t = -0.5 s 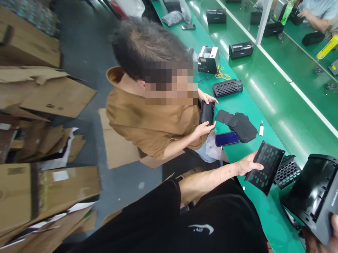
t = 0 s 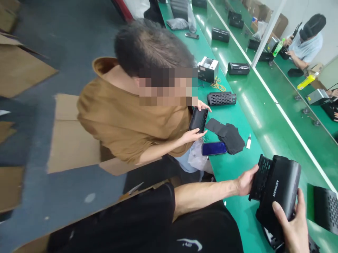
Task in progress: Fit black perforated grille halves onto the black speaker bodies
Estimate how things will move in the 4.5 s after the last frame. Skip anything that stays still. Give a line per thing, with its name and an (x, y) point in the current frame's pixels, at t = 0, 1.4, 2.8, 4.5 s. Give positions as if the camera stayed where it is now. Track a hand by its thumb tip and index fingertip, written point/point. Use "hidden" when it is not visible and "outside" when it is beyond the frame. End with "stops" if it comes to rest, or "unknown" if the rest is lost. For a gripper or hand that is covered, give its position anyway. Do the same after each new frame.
black perforated grille half: (261, 179) (287, 195) (302, 238) (295, 234)
black speaker body: hidden (304, 196) outside (304, 224)
left hand: (260, 164)/(270, 174) (299, 183)/(300, 170) (295, 203)/(297, 188) (293, 205)/(292, 178)

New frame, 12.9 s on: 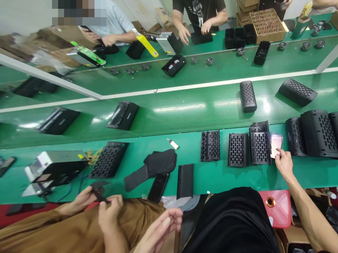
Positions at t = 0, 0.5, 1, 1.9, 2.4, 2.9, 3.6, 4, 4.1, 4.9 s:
black perforated grille half: (185, 181) (185, 181) (185, 181) (205, 173) (211, 178) (205, 183) (202, 187) (202, 186) (203, 186) (201, 191)
left hand: (164, 209)/(169, 207) (167, 188)/(167, 184) (182, 174)/(184, 175) (189, 169)/(199, 165) (201, 169)/(205, 166) (189, 173)/(192, 166) (186, 175)/(188, 166) (186, 174)/(189, 165) (186, 174)/(189, 166) (181, 181)/(184, 172)

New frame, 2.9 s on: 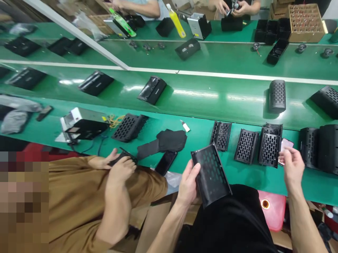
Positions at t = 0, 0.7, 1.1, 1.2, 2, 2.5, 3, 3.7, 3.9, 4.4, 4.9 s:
black perforated grille half: (211, 176) (208, 179) (208, 178) (209, 178) (205, 183) (195, 197) (192, 203) (189, 203) (185, 204) (183, 200) (185, 198)
left hand: (199, 162)/(201, 155) (196, 164)/(197, 154) (196, 163)/(198, 154) (196, 162)/(199, 154) (189, 168)/(191, 159) (175, 186)/(179, 172) (169, 194)/(177, 178) (164, 212)/(176, 195) (159, 216)/(165, 201) (159, 209)/(156, 199) (160, 206)/(158, 199)
right hand: (281, 152)/(280, 149) (280, 156)/(289, 153) (281, 156)/(290, 153) (281, 156)/(290, 153) (280, 153)/(292, 151) (281, 152)/(294, 150) (285, 155)/(295, 153) (187, 205)/(194, 190) (185, 206)/(191, 191) (180, 204)/(185, 192) (181, 200)/(189, 191)

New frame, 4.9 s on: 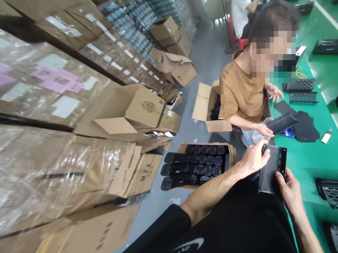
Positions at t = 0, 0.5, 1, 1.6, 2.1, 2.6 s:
left hand: (268, 151)/(269, 145) (273, 153)/(273, 148) (272, 153)/(271, 147) (261, 156)/(265, 148) stops
right hand: (276, 171)/(274, 168) (279, 181)/(277, 171) (279, 182)/(276, 174) (278, 184)/(279, 173) (280, 186)/(280, 174) (279, 183)/(278, 172)

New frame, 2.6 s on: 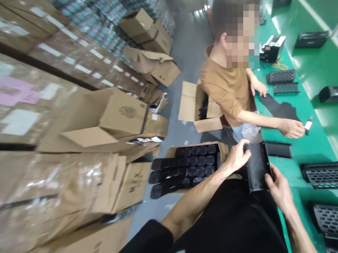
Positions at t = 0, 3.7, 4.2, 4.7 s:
black perforated grille half: (258, 167) (266, 227) outside outside
left hand: (247, 151)/(250, 143) (258, 189)/(292, 236) (317, 217)/outside outside

